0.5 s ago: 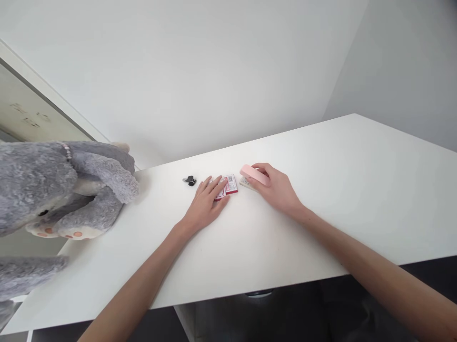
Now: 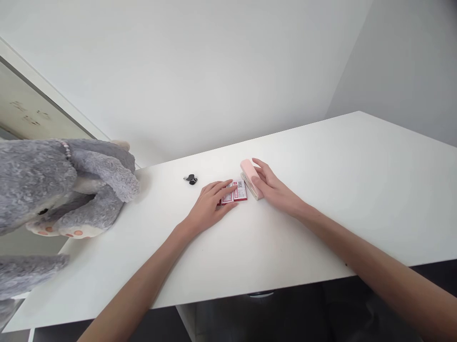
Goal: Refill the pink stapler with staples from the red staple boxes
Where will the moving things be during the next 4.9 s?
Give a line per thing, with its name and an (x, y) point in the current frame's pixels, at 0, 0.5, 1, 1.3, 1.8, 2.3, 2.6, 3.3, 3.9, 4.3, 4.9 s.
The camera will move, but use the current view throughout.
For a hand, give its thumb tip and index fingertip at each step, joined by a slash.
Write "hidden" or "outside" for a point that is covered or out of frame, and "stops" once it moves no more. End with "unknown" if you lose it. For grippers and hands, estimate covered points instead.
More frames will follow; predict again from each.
pink stapler: (251, 179) (250, 182) (246, 184) (244, 188) stops
red staple box: hidden (218, 202) (221, 202) (222, 202) (219, 199) (212, 198) (211, 198) (232, 197) stops
red staple box: (227, 194) (228, 198) (232, 196) (232, 196) (232, 196) (235, 199) stops
left hand: (235, 203)/(239, 187) (239, 207)/(235, 187) (244, 208)/(232, 185) (244, 208)/(234, 185) (240, 204)/(225, 181) (209, 187)/(212, 183) (218, 209)/(214, 189) (242, 212)/(232, 191) (241, 210)/(229, 180) (240, 215)/(229, 179) (207, 180)/(209, 173)
right hand: (251, 177)/(252, 158) (248, 181)/(249, 167) (245, 183)/(246, 171) (244, 185)/(244, 174) (244, 184)/(244, 178) stops

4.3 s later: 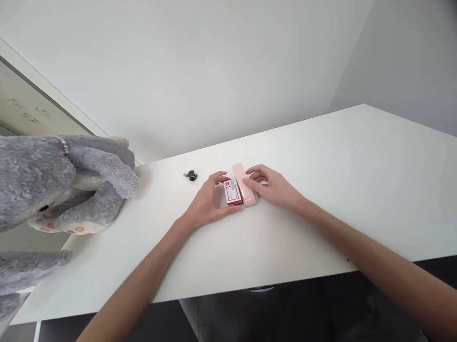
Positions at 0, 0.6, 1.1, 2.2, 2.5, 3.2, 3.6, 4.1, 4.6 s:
pink stapler: (244, 184) (244, 184) (244, 184) (244, 184) (244, 184) (245, 186) (245, 187) (253, 185) (284, 176)
red staple box: (232, 191) (232, 190) (232, 190) (232, 190) (232, 190) (223, 197) hidden hidden hidden
red staple box: (235, 195) (235, 195) (235, 195) (235, 195) (235, 195) (211, 211) hidden hidden hidden
black binder clips: (191, 175) (195, 175) (197, 174) (228, 176) (230, 178) (230, 178) (237, 180) (241, 178) (264, 169)
left hand: (240, 211)/(229, 174) (206, 176)/(209, 169) (201, 180)/(200, 169) (212, 191)/(226, 173) (210, 189)/(219, 172) (192, 181)/(193, 174) (194, 182)/(194, 176) stops
right hand: (245, 179)/(246, 176) (245, 180)/(246, 176) (245, 179)/(245, 176) (245, 179)/(245, 177) (244, 179)/(246, 177) (219, 183)/(215, 177) (209, 222)/(207, 216) (220, 223)/(217, 207) (253, 204)/(244, 192)

